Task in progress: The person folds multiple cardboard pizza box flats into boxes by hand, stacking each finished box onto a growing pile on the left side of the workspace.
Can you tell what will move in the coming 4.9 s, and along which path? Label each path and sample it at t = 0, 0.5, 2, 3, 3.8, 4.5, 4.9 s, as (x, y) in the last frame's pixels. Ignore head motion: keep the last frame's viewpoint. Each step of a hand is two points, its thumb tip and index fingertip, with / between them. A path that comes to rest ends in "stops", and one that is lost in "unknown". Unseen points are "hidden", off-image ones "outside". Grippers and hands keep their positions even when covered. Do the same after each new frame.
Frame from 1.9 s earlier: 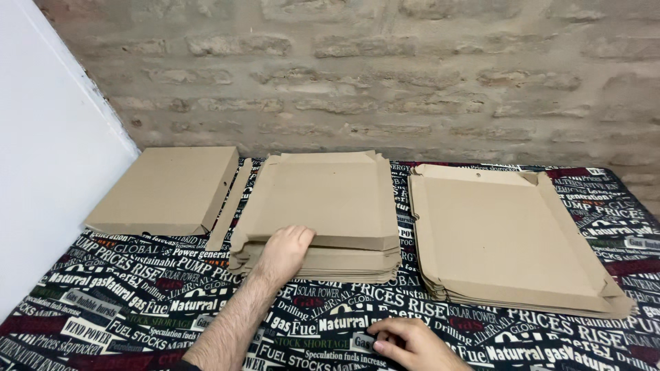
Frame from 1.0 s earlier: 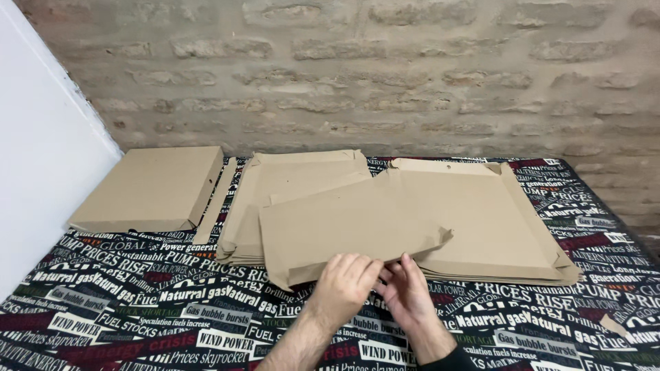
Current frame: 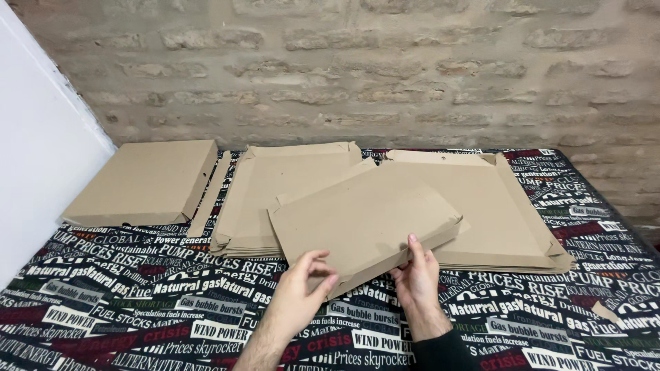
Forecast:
brown cardboard pizza box base: (363, 223) (366, 222) (364, 237) (403, 207) (395, 199) (360, 213) (376, 230)
left hand: (330, 280)/(332, 261) (320, 296)/(318, 287) (275, 250)/(271, 250) (361, 281)/(356, 272) (362, 279)/(358, 270) (307, 255)/(305, 237) (286, 251)/(305, 241)
right hand: (411, 237)/(411, 244) (414, 236)/(414, 244) (446, 233)/(425, 233) (429, 234)/(428, 236) (416, 240)/(419, 236) (409, 257)/(406, 227) (490, 234)/(455, 215)

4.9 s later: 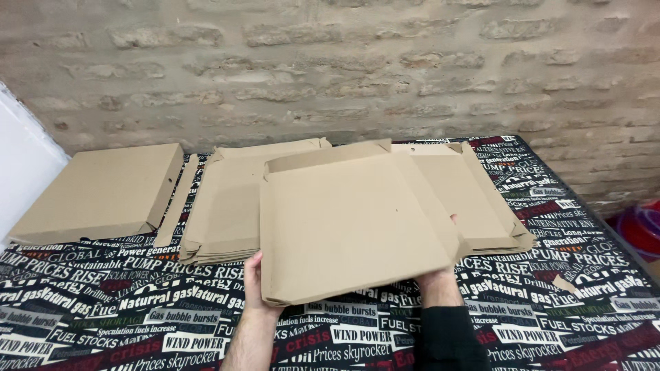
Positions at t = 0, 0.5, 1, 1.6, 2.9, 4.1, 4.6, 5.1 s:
brown cardboard pizza box base: (349, 224) (343, 231) (335, 221) (261, 248) (283, 239) stops
brown cardboard pizza box lid: (459, 193) (459, 193) (459, 193) (459, 193) (432, 191) (484, 207) (539, 216) (540, 220)
left hand: (259, 251)/(278, 240) (257, 248)/(278, 242) (235, 250)/(255, 227) (191, 287)/(175, 268) (268, 311)/(263, 296) (363, 256)/(358, 239) (398, 234)/(402, 219) (407, 245)/(399, 214)
right hand: (457, 219)/(424, 203) (420, 226)/(412, 225) (414, 223)/(407, 224) (348, 245)/(359, 229) (405, 245)/(404, 237) (432, 221)/(432, 211) (433, 234)/(431, 222) (434, 237)/(432, 224)

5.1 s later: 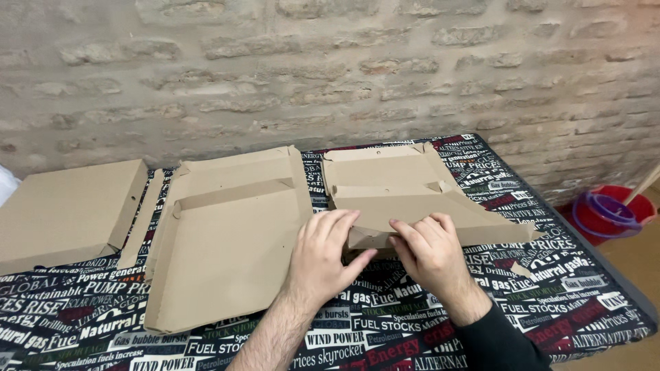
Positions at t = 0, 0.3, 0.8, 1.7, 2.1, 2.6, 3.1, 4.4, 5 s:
brown cardboard pizza box lid: (421, 215) (416, 215) (374, 194) (347, 193) (334, 210) (327, 256) (348, 216) (373, 204) (337, 208)
left hand: (368, 245)/(358, 216) (361, 246)/(354, 237) (279, 249)/(267, 238) (312, 246)/(286, 236) (290, 245)/(278, 229) (240, 255)/(256, 238) (281, 264)/(275, 248) (358, 290)/(329, 247) (281, 260)/(258, 243)
right hand: (394, 235)/(391, 223) (389, 250)/(393, 244) (449, 226)/(429, 217) (407, 228)/(396, 220) (436, 236)/(388, 200) (419, 237)/(402, 236) (426, 231)/(407, 215) (425, 233)/(417, 217) (473, 233)/(414, 202)

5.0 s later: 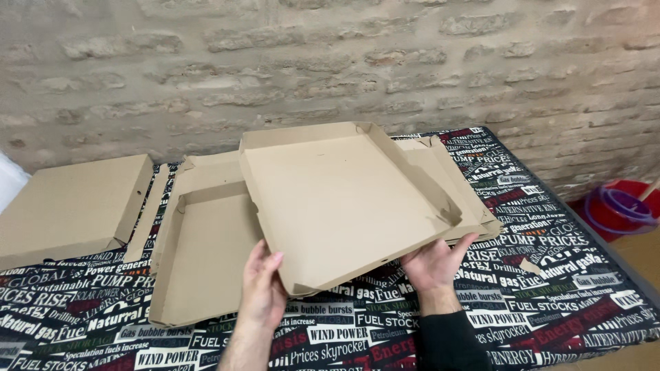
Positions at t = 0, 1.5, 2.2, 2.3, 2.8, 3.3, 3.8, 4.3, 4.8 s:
brown cardboard pizza box base: (222, 250) (222, 250) (222, 250) (222, 250) (228, 249) (205, 252) (190, 256) stops
brown cardboard pizza box lid: (342, 204) (386, 202) (386, 197) (397, 194) (407, 165) (361, 122) (355, 128) (343, 131) (281, 141)
left hand: (285, 257)/(262, 240) (367, 284)/(365, 282) (346, 292)/(339, 277) (284, 299)/(275, 284) (190, 329)/(175, 312) (185, 328)/(166, 318) (343, 293)/(324, 282) (320, 287)/(322, 279) (322, 303)/(316, 274)
right hand: (482, 230)/(421, 198) (434, 224)/(429, 214) (432, 225)/(431, 215) (437, 224)/(437, 216) (438, 187)/(442, 178) (374, 133)/(383, 121) (371, 138)/(377, 128) (357, 143)/(367, 128) (297, 147)/(308, 119)

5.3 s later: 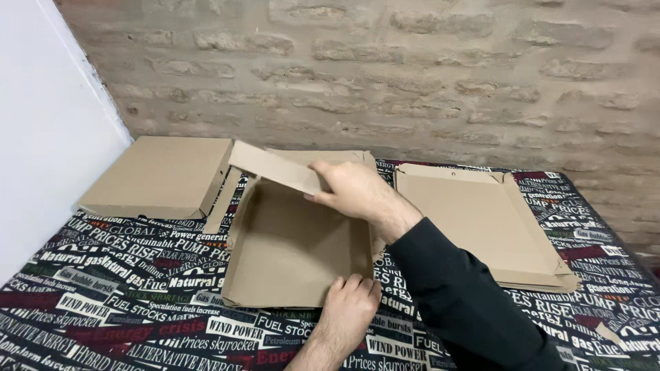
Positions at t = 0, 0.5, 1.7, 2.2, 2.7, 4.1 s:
brown cardboard pizza box lid: (304, 183) (287, 197) (291, 241) (298, 245) (306, 243) (297, 236)
left hand: (361, 302)/(372, 291) (358, 303)/(365, 286) (236, 306)/(229, 304) (237, 314)/(228, 277) (235, 315)/(224, 278) (289, 277)/(253, 294)
right hand: (308, 194)/(312, 163) (289, 211)/(297, 186) (293, 299)/(279, 268) (307, 290)/(304, 270) (379, 318)/(382, 264) (365, 279)/(374, 261)

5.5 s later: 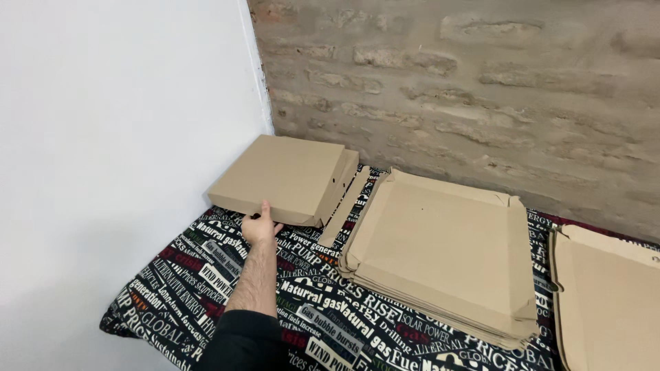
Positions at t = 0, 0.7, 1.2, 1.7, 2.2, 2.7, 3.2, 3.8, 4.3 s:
brown cardboard pizza box lid: (280, 175) (293, 164) (297, 172) stops
brown cardboard pizza box base: (438, 247) (438, 247) (438, 247) (442, 247) (437, 239) (444, 228) (496, 314) (571, 322) (607, 338)
left hand: (264, 199)/(251, 214) (296, 199)/(273, 198) (447, 324)/(445, 304) (436, 315)/(431, 298) (438, 304)/(446, 301) (438, 283)/(444, 281) (485, 363)/(499, 362) outside/(512, 348) outside

